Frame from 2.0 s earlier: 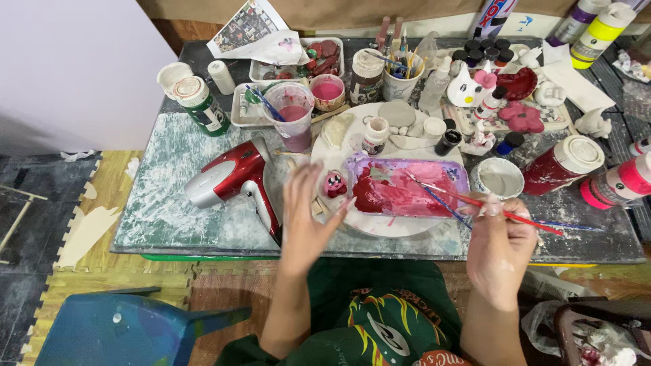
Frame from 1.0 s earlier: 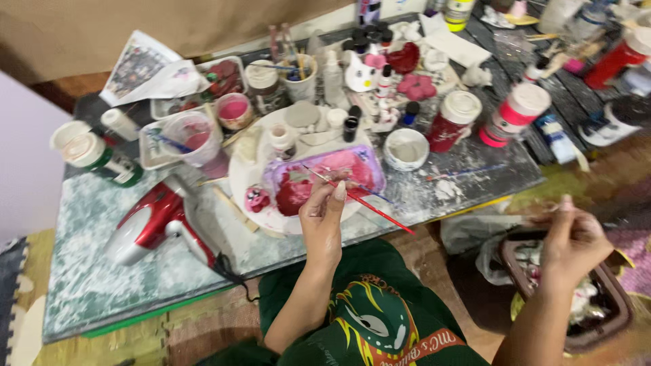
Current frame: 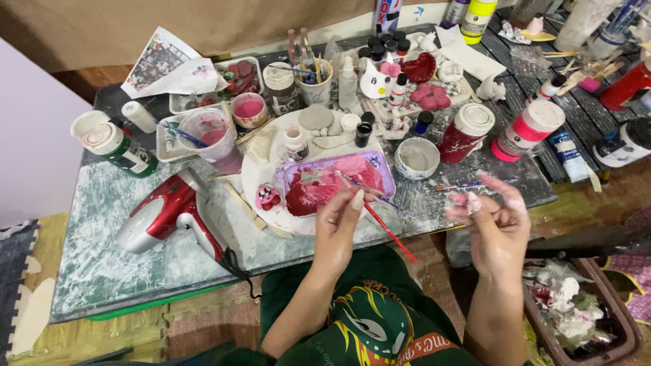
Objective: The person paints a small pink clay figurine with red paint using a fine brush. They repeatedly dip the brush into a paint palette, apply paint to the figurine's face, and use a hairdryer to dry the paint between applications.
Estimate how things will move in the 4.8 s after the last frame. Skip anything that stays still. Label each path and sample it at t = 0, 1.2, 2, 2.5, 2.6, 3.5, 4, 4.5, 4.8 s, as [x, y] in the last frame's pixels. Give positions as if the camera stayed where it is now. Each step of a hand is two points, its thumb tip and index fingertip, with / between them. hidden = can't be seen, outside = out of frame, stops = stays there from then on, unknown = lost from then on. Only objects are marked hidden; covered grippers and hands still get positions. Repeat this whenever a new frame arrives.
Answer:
small pink clay figurine: [267, 196] [267, 196] [267, 196] [267, 203] [265, 202] [266, 202] [259, 205] [302, 220] [331, 229]
red-handled fine paintbrush: [379, 221] [409, 245] [425, 196] [415, 159] [409, 159] [408, 161] [428, 153] [469, 187] [464, 259]
left hand: [361, 199]/[373, 199] [397, 214]/[409, 206] [271, 224]/[241, 191] [272, 216]/[254, 189] [272, 216]/[256, 189] [273, 215]/[261, 188] [268, 219]/[248, 191] [319, 238]/[291, 201] [339, 253]/[317, 210]
right hand: [475, 200]/[483, 175] [403, 267]/[424, 230] [407, 192]/[411, 195] [391, 160]/[398, 160] [385, 163]/[389, 159] [386, 165]/[389, 162] [410, 152]/[411, 156] [454, 183]/[453, 194] [460, 262]/[464, 253]

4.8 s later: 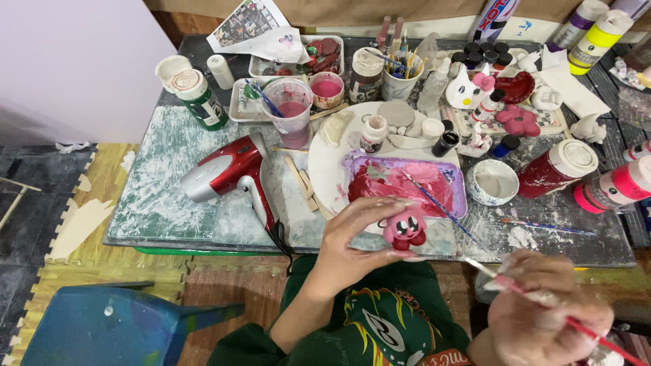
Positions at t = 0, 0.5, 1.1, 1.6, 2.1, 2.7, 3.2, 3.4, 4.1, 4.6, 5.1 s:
small pink clay figurine: [405, 231] [411, 237] [410, 238] [411, 239] [409, 239] [408, 239] [407, 239] [407, 239] [408, 242] stops
red-handled fine paintbrush: [549, 305] [501, 308] [493, 308] [492, 309] [489, 309] [490, 310] [494, 307] [495, 308] [496, 310] stops
left hand: [404, 257]/[395, 208] [410, 264]/[403, 215] [412, 263]/[405, 216] [413, 263]/[404, 216] [411, 264]/[403, 217] [411, 263]/[402, 217] [409, 263]/[400, 217] [409, 264]/[400, 218] [409, 267]/[401, 220] stops
right hand: [546, 307]/[548, 298] [501, 315]/[520, 303] [488, 297]/[506, 299] [486, 300]/[508, 299] [483, 300]/[505, 298] [482, 299]/[506, 298] [482, 298]/[505, 297] [484, 295]/[509, 296] [489, 299]/[511, 300] [483, 298]/[502, 300] [485, 301]/[509, 300]

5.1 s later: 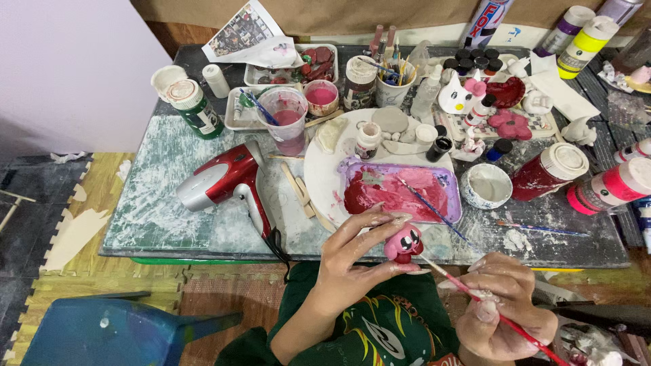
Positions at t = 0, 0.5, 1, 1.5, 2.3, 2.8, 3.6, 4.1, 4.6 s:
red-handled fine paintbrush: [493, 311] [525, 309] [523, 311] [522, 308] [521, 311] [518, 309] [518, 308] [516, 308] [506, 309]
right hand: [481, 299]/[504, 298] [505, 292]/[518, 281] [491, 286]/[481, 286] [492, 280]/[478, 281] [490, 284]/[478, 281] [493, 287]/[498, 280] [489, 281]/[473, 275] [490, 280]/[486, 280] [487, 288]/[502, 289]

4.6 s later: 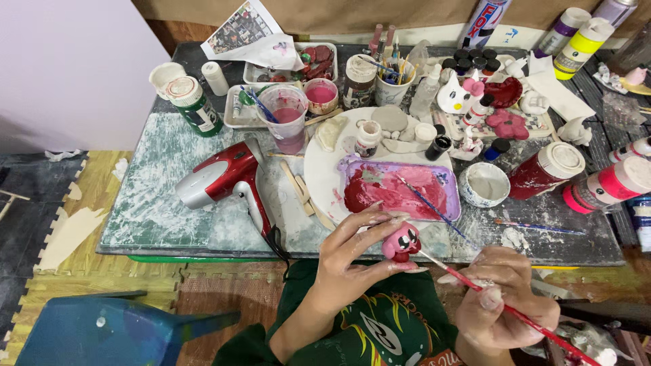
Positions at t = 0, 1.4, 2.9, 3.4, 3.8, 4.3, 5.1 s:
small pink clay figurine: [402, 243] [400, 244] [400, 242] [400, 242] [400, 242] [392, 230] [373, 190]
red-handled fine paintbrush: [509, 308] [500, 308] [485, 305] [488, 309] [488, 307] [569, 293] [506, 196]
left hand: [405, 270]/[395, 223] [405, 270]/[392, 224] [403, 266]/[396, 229] [403, 265]/[396, 227] [402, 264]/[395, 228] [393, 251]/[383, 212] [373, 209]/[370, 171]
right hand: [490, 287]/[505, 288] [485, 288]/[485, 297] [472, 288]/[485, 288] [476, 294]/[493, 296] [476, 287]/[484, 291] [538, 262]/[553, 267] [475, 187]/[484, 185]

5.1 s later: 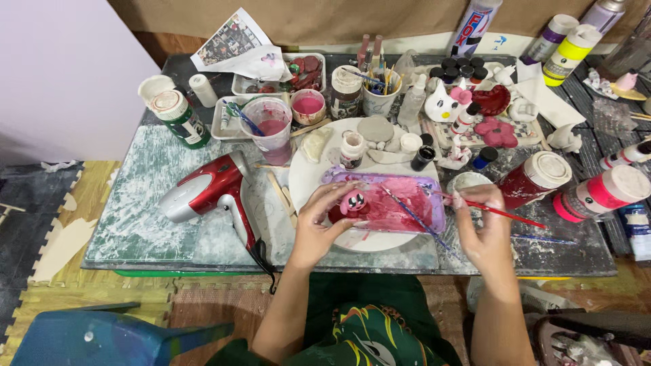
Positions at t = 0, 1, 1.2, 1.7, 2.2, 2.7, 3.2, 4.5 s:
small pink clay figurine: [354, 204] [356, 205] [367, 209] [374, 218] [363, 210] [364, 210] [367, 214] [384, 231]
red-handled fine paintbrush: [488, 209] [488, 201] [522, 219] [525, 244] [442, 196] [468, 195] [500, 199] [477, 302]
left hand: [355, 224]/[350, 186] [358, 223]/[353, 184] [369, 230]/[361, 190] [378, 238]/[367, 198] [367, 230]/[358, 192] [366, 232]/[359, 193] [371, 235]/[362, 197] [385, 250]/[379, 212]
right hand: [457, 200]/[467, 198] [454, 192]/[462, 192] [492, 210]/[500, 216] [484, 218]/[492, 224] [427, 192]/[435, 190] [442, 189]/[449, 191] [472, 187]/[482, 192] [442, 269]/[472, 277]

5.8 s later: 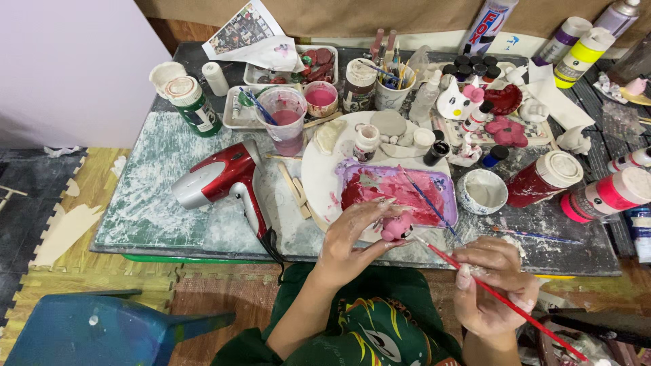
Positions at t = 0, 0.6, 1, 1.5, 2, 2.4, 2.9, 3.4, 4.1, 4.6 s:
red-handled fine paintbrush: [500, 298] [495, 293] [508, 269] [502, 271] [497, 278] [490, 284] [492, 283] [554, 271] [481, 296] [481, 297]
left hand: [394, 246]/[385, 205] [394, 245]/[385, 206] [393, 245]/[383, 209] [392, 244]/[380, 209] [392, 245]/[382, 208] [391, 245]/[383, 208] [390, 246]/[383, 208] [387, 244]/[372, 195] [390, 248]/[377, 201] [390, 248]/[376, 201]
right hand: [460, 266]/[490, 269] [459, 265]/[489, 267] [471, 247]/[498, 254] [467, 247]/[495, 253] [461, 250]/[494, 258] [458, 256]/[487, 262] [458, 256]/[488, 263] [520, 248]/[534, 257] [453, 272]/[471, 277] [453, 271]/[475, 275]

